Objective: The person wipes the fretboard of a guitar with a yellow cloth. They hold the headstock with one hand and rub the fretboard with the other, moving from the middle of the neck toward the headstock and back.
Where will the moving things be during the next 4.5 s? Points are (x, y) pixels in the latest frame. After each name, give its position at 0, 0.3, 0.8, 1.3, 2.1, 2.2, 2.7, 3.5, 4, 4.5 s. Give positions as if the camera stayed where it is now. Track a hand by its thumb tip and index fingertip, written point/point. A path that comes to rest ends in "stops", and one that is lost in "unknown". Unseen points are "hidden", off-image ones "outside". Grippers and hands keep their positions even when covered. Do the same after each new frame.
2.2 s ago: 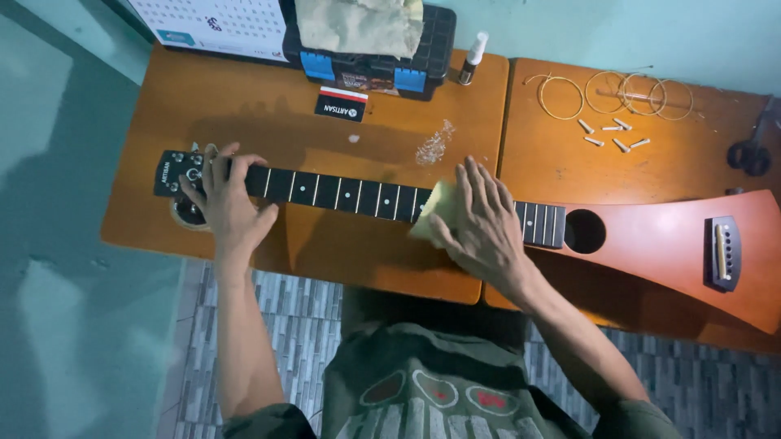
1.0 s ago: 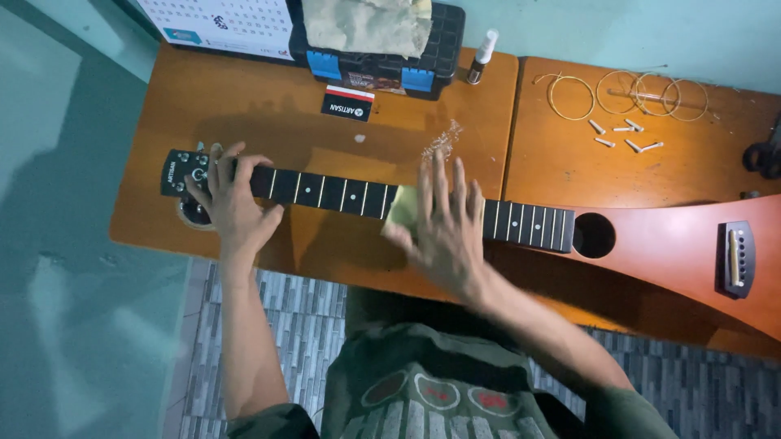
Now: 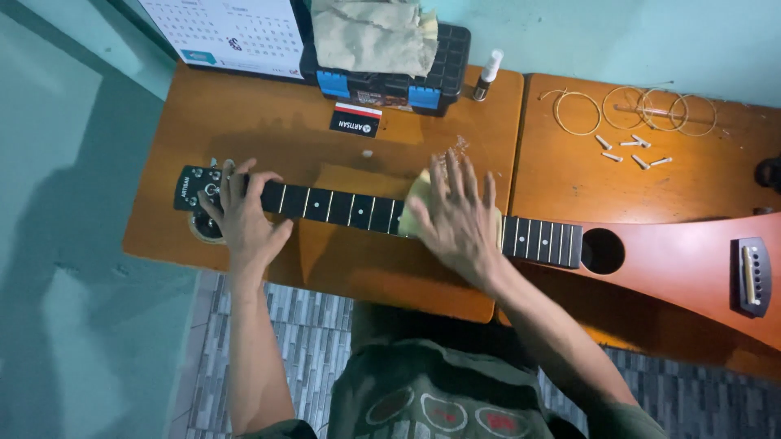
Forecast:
yellow cloth: (444, 210) (450, 240) (429, 228) (456, 242) (451, 225) (426, 227) (489, 231) (485, 241) (475, 228) (309, 207)
left hand: (287, 225)/(281, 184) (285, 223)/(280, 186) (284, 226)/(280, 186) (285, 223)/(282, 186) (286, 225)/(280, 185) (287, 224)/(281, 186) (287, 225)/(282, 185) (285, 227)/(281, 178) (259, 215)/(251, 173) (258, 216)/(246, 172)
right hand: (408, 203)/(431, 159) (400, 258)/(435, 195) (403, 202)/(425, 189) (418, 292)/(438, 225) (397, 239)/(430, 182) (399, 201)/(415, 175) (442, 286)/(463, 224) (471, 267)/(473, 224) (443, 256)/(451, 206) (276, 191)/(278, 183)

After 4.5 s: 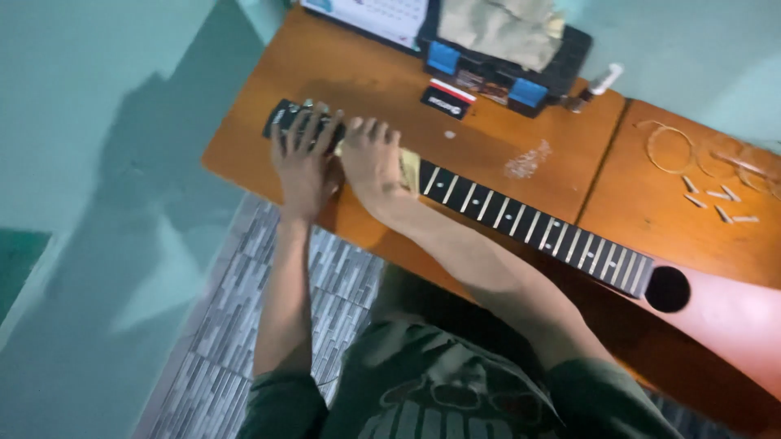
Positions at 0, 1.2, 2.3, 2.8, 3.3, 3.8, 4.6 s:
yellow cloth: (382, 166) (407, 173) (415, 174) (533, 236) (391, 170) (575, 244) (574, 251)
right hand: (357, 141)/(361, 134) (378, 173)/(381, 142) (356, 140)/(391, 137) (513, 217)/(514, 229) (343, 129)/(367, 153) (570, 221)/(554, 186) (582, 232)/(571, 210)

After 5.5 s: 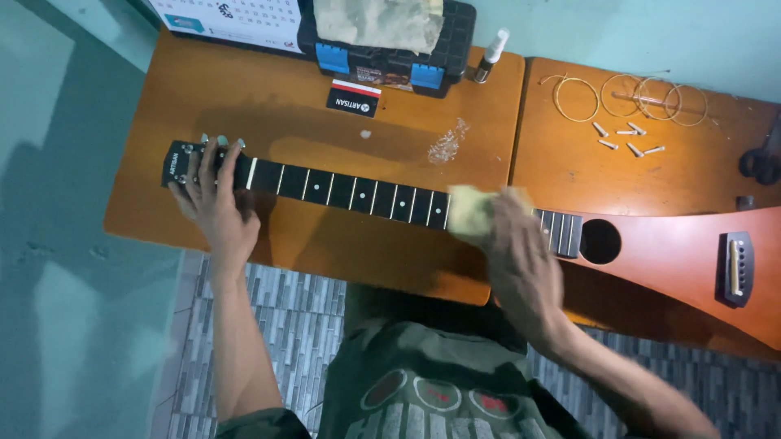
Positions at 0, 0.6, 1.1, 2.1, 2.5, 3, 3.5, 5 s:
yellow cloth: (491, 217) (492, 223) (399, 204) (322, 193) (426, 210) (358, 202) (379, 209) (289, 188)
left hand: (245, 199)/(239, 145) (249, 203)/(240, 146) (245, 223)/(207, 163) (333, 176)/(322, 141) (456, 245)/(456, 197) (406, 180)/(391, 193) (435, 180)/(425, 164) (277, 195)/(304, 172)
right hand: (482, 238)/(496, 203) (443, 229)/(464, 170) (471, 195)/(467, 147) (581, 199)/(562, 188) (581, 198)/(562, 191) (582, 200)/(562, 194) (574, 198)/(558, 194) (542, 271)/(548, 208)

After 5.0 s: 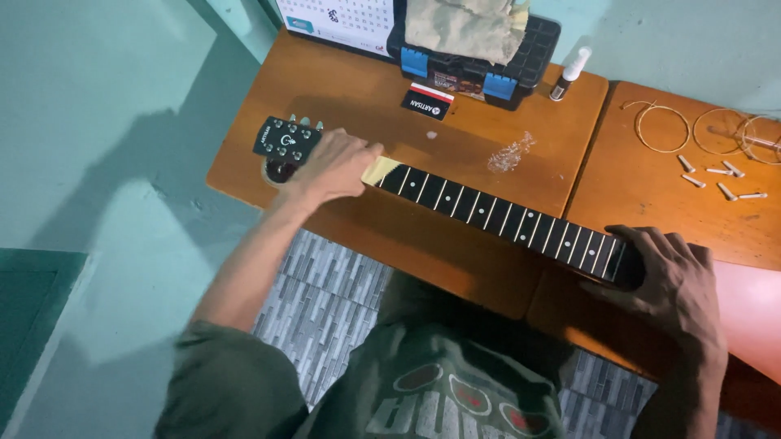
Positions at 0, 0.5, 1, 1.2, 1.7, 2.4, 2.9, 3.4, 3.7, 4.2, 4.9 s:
yellow cloth: (359, 166) (442, 197) (405, 186) (339, 161) (456, 206) (443, 199) (409, 183) (420, 192) (349, 165) (416, 189) (481, 213)
left hand: (347, 171)/(375, 156) (426, 206)/(461, 160) (390, 183)/(411, 172) (324, 168)/(335, 142) (447, 207)/(468, 187) (426, 213)/(450, 184) (391, 216)/(415, 150) (436, 215)/(458, 179) (374, 188)/(388, 154) (441, 223)/(463, 180) (509, 249)/(547, 209)

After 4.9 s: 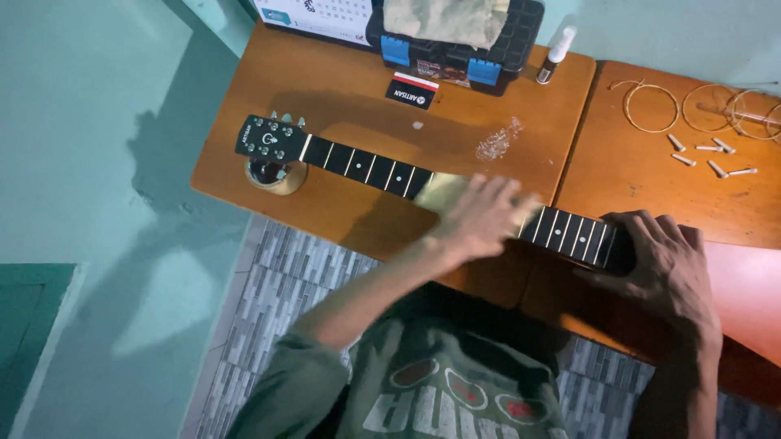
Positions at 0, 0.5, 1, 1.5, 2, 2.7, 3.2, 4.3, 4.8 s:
yellow cloth: (470, 204) (406, 183) (486, 204) (447, 195) (492, 208) (331, 157) (466, 200) (526, 211) (395, 174)
left hand: (499, 239)/(535, 196) (444, 209)/(466, 176) (515, 275)/(533, 168) (463, 230)/(483, 179) (482, 219)/(507, 194) (344, 173)/(368, 155) (507, 235)/(538, 196) (614, 244)/(628, 172) (389, 181)/(404, 118)

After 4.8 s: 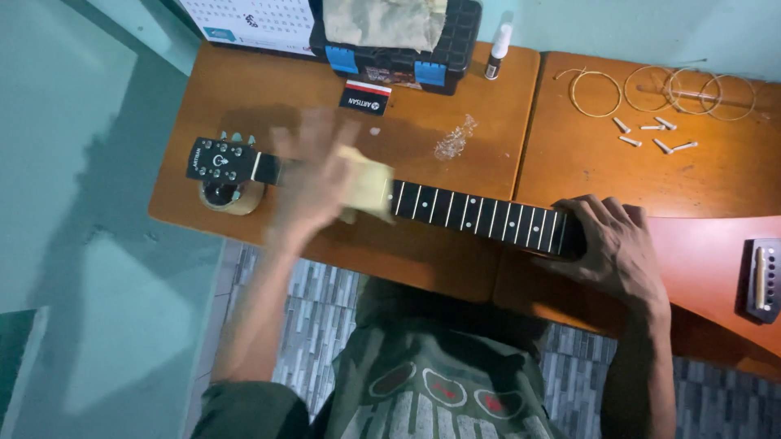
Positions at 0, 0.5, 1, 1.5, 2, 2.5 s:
yellow cloth: (350, 184) (321, 173) (336, 189) (430, 206) (323, 191) (470, 215)
left hand: (347, 192)/(352, 128) (351, 147)/(352, 103) (389, 162)/(387, 111) (530, 236)/(539, 151) (368, 145)/(343, 94) (579, 217)/(590, 145)

